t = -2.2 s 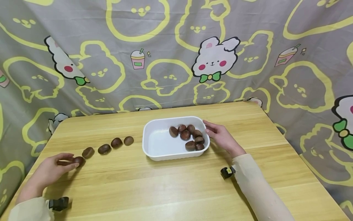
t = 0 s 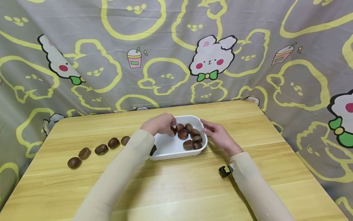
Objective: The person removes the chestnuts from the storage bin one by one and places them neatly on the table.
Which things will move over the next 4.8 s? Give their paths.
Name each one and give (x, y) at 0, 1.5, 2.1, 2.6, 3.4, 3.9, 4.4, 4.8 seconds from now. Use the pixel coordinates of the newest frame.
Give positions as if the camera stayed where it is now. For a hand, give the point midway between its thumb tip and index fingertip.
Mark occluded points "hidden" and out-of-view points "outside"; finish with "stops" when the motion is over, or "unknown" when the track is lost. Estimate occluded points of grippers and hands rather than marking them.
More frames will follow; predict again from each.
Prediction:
brown chestnut: (173, 131) (173, 130) (155, 125) (138, 132) (107, 147) (81, 152) (62, 163) (59, 172)
left hand: (174, 131) (172, 132) (157, 128) (140, 135) (110, 149) (82, 153) (60, 162) (58, 171)

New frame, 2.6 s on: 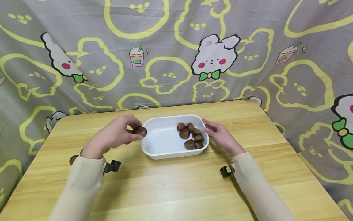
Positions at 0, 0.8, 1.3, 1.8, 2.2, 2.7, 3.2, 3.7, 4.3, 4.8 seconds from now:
brown chestnut: (140, 131) (109, 145) (83, 150) (65, 161) (61, 169) (63, 171) stops
left hand: (142, 134) (111, 147) (84, 151) (62, 160) (60, 169) (61, 171) (59, 166) (74, 140) (122, 124) (165, 118)

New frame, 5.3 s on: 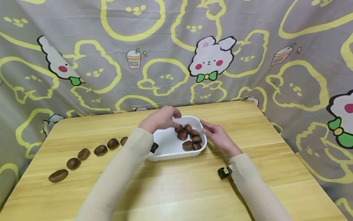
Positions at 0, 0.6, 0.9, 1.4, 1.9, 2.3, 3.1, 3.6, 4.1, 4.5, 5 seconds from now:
brown chestnut: (179, 128) (180, 128) (180, 128) (179, 129) (175, 123) (164, 117) (127, 137) (123, 148) (127, 152) stops
left hand: (180, 122) (182, 130) (179, 132) (176, 132) (175, 127) (165, 119) (129, 139) (125, 150) stops

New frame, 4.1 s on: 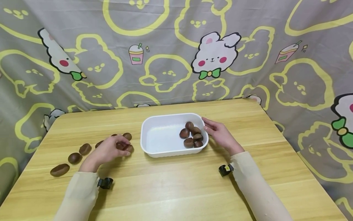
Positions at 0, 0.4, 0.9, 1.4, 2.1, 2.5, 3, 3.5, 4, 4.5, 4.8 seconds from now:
left hand: (129, 150) (128, 149) (128, 149) (126, 147) (139, 129) (165, 121) (183, 123) (184, 130) (186, 135) stops

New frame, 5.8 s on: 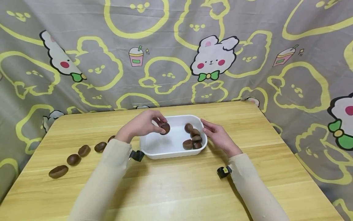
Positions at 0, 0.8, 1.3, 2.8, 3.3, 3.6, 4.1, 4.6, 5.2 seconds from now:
brown chestnut: (164, 128) (128, 138) (115, 147) (111, 157) stops
left hand: (165, 129) (129, 137) (115, 147) (111, 156) (109, 151) (118, 143) (154, 136) (181, 138) (190, 143)

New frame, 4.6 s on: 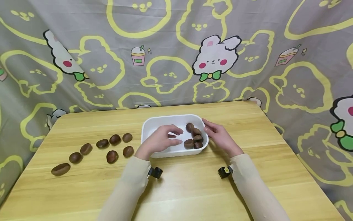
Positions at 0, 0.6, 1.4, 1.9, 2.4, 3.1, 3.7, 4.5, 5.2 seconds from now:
brown chestnut: (189, 144) (189, 144) (189, 143) (182, 139) (171, 138) (144, 138) (114, 142) (98, 158) (100, 161)
left hand: (183, 138) (192, 143) (191, 146) (185, 141) (174, 140) (145, 139) (116, 143) (99, 158) (101, 160)

